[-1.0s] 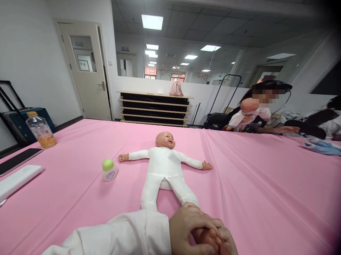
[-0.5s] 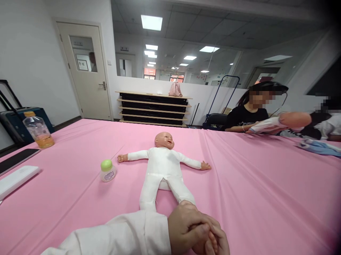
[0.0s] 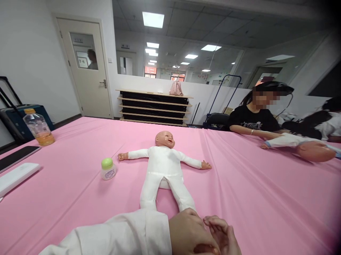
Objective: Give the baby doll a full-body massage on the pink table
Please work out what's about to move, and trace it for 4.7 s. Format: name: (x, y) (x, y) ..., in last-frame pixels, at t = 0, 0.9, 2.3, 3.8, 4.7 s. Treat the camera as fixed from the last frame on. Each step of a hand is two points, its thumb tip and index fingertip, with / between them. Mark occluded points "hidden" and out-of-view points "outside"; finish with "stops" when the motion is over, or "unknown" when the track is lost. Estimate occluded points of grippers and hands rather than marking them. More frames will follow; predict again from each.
baby doll with white cloth body: (164, 167) (165, 168) (164, 170) (165, 171) (165, 186)
left hand: outside outside/(203, 254) outside/(203, 254) (163, 171)/(167, 166) (157, 246)/(156, 236)
right hand: (225, 225)/(211, 225) (205, 220)/(197, 222) (205, 223)/(198, 222) (209, 223)/(205, 213) outside/(195, 239)

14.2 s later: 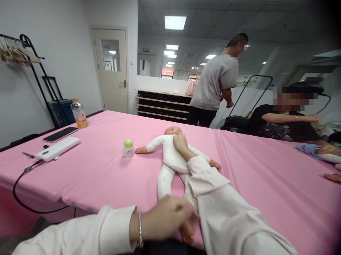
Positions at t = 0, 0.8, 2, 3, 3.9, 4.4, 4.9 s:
small lotion bottle with green cap: (128, 149) (128, 149) (130, 143) (172, 167) (140, 152) stops
right hand: (176, 136)/(176, 133) (181, 154)/(174, 150) (185, 155)/(174, 152) (178, 160)/(168, 159) (186, 160)/(180, 150) unknown

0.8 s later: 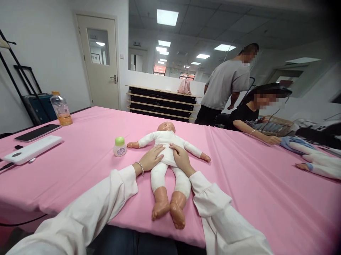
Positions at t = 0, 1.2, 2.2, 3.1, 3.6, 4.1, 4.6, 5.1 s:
small lotion bottle with green cap: (120, 147) (122, 140) (167, 164) (133, 150) stops
left hand: (163, 155)/(166, 147) (127, 143)/(118, 139) (156, 162)/(164, 160) (192, 188)/(200, 164) unknown
right hand: (175, 150)/(168, 147) (180, 151)/(169, 149) (172, 157)/(162, 156) (181, 156)/(174, 146) unknown

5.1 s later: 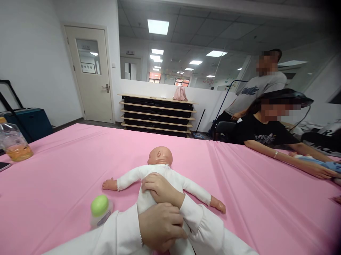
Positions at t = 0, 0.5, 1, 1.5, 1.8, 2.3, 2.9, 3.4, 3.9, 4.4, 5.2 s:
left hand: (177, 238)/(184, 237) (176, 212)/(175, 213) (186, 248)/(185, 239) (177, 212)/(177, 208) (182, 231)/(175, 228) (184, 236)/(188, 228) (179, 233)/(174, 232) (178, 217)/(179, 215) (177, 229)/(175, 227) (184, 233)/(188, 222) (157, 189)/(154, 170)
right hand: (150, 189)/(143, 196) (165, 169)/(161, 175) (150, 187)/(140, 190) (160, 173)/(153, 176) (156, 186)/(151, 194) (154, 179)/(145, 177) (156, 186)/(149, 192) (156, 175)/(148, 173) (153, 187)/(146, 195) (153, 180)/(144, 179) (169, 188)/(167, 174)

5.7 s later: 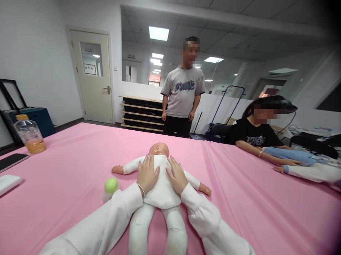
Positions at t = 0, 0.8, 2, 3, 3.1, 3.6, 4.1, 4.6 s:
baby doll with white cloth body: (161, 191) (158, 189) (158, 185) (158, 186) (158, 187) (158, 184) stops
left hand: (158, 167)/(155, 155) (148, 165)/(146, 159) (130, 170)/(129, 160) (134, 169)/(134, 157) (134, 167)/(132, 154) (142, 169)/(145, 160) (140, 166)/(141, 154) (143, 170)/(146, 160)
right hand: (166, 169)/(166, 159) (167, 172)/(169, 163) (188, 182)/(195, 170) (182, 179)/(185, 167) (182, 177)/(184, 164) (177, 176)/(173, 167) (180, 174)/(180, 163) (179, 177)/(176, 167)

